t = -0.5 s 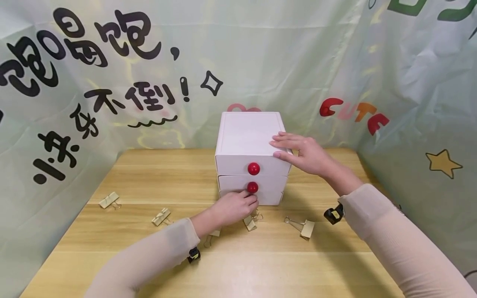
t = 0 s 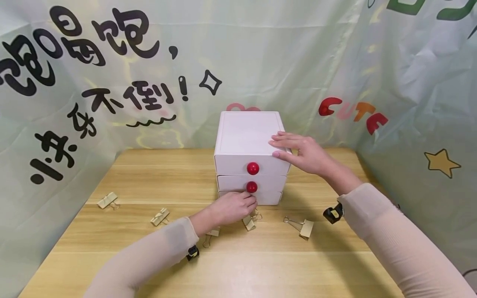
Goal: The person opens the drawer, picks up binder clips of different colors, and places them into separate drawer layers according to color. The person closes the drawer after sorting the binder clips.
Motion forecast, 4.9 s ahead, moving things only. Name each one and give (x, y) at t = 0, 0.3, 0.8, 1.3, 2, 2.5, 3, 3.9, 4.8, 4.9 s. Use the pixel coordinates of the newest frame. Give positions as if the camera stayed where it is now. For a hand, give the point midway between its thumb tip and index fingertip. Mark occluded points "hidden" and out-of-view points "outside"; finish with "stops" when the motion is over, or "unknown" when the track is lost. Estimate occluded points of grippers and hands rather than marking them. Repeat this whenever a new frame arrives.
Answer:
white bottom drawer with red knob: (259, 199) (260, 200) (260, 200) (254, 203) (251, 213) stops
pale yellow binder clip: (250, 223) (250, 223) (250, 223) (251, 231) (249, 247) (251, 252) (254, 255) (249, 254) (242, 209) (242, 208)
left hand: (256, 206) (256, 207) (256, 207) (258, 218) (257, 239) (258, 244) (260, 256) (264, 252) (254, 208) (254, 206)

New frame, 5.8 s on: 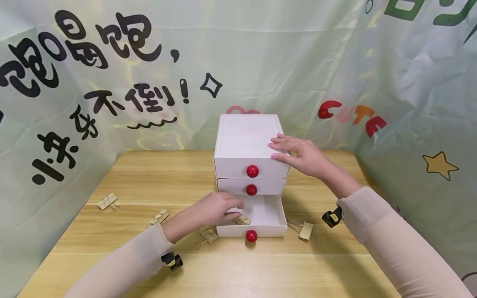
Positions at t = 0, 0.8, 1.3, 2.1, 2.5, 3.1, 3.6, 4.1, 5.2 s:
pale yellow binder clip: (208, 234) (208, 234) (208, 234) (212, 234) (206, 221) (212, 211) (233, 214) (245, 213) (246, 211)
left hand: (246, 214) (215, 220) (215, 228) (217, 239) (211, 225) (221, 213) (242, 218) (252, 217) (239, 211)

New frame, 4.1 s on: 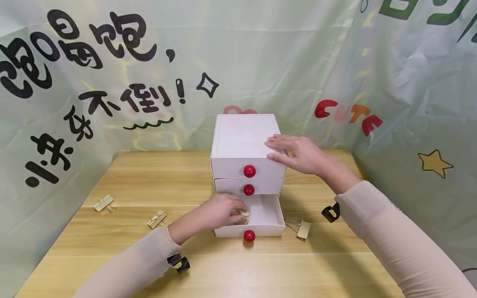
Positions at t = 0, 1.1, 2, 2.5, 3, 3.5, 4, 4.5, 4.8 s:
pale yellow binder clip: (157, 219) (157, 219) (157, 219) (157, 219) (159, 217) (159, 218) (176, 214) (198, 208) (211, 206)
left hand: (250, 217) (237, 211) (186, 212) (168, 216) (167, 217) (166, 213) (183, 209) (205, 206) (219, 204)

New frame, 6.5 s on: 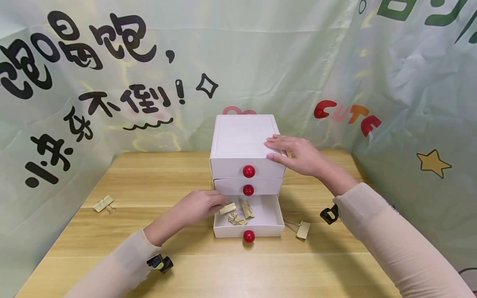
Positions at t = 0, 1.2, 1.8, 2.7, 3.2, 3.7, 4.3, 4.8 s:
pale yellow binder clip: (103, 204) (103, 204) (106, 202) (111, 200) (114, 201) (126, 199) (156, 192) (184, 195)
left hand: (229, 206) (166, 195) (142, 189) (114, 202) (115, 202) (127, 197) (158, 189) (187, 193)

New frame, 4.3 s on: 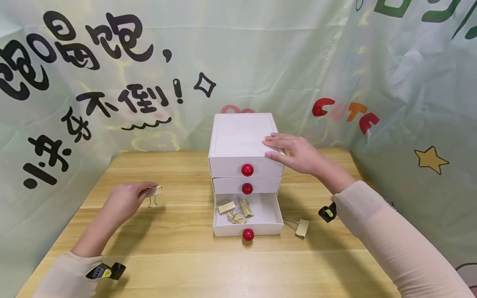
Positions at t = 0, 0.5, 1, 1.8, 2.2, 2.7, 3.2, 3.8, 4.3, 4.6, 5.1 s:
pale yellow binder clip: (154, 191) (183, 194) (210, 200) (243, 213) (247, 219) stops
left hand: (157, 188) (186, 192) (215, 198) (246, 212) (251, 212) (246, 205) (238, 190) (223, 161) (228, 150) (229, 151) unknown

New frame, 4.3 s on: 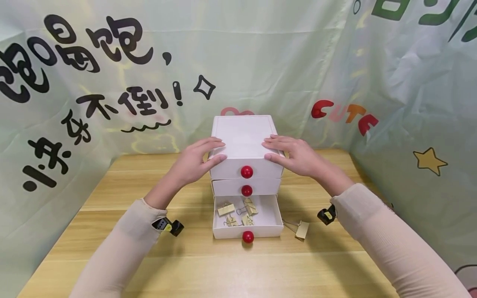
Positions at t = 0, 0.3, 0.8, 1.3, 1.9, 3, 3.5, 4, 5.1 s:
pale yellow binder clip: (301, 230) (301, 230) (301, 230) (301, 230) (301, 230) (301, 231) (304, 231) (307, 220) (273, 214)

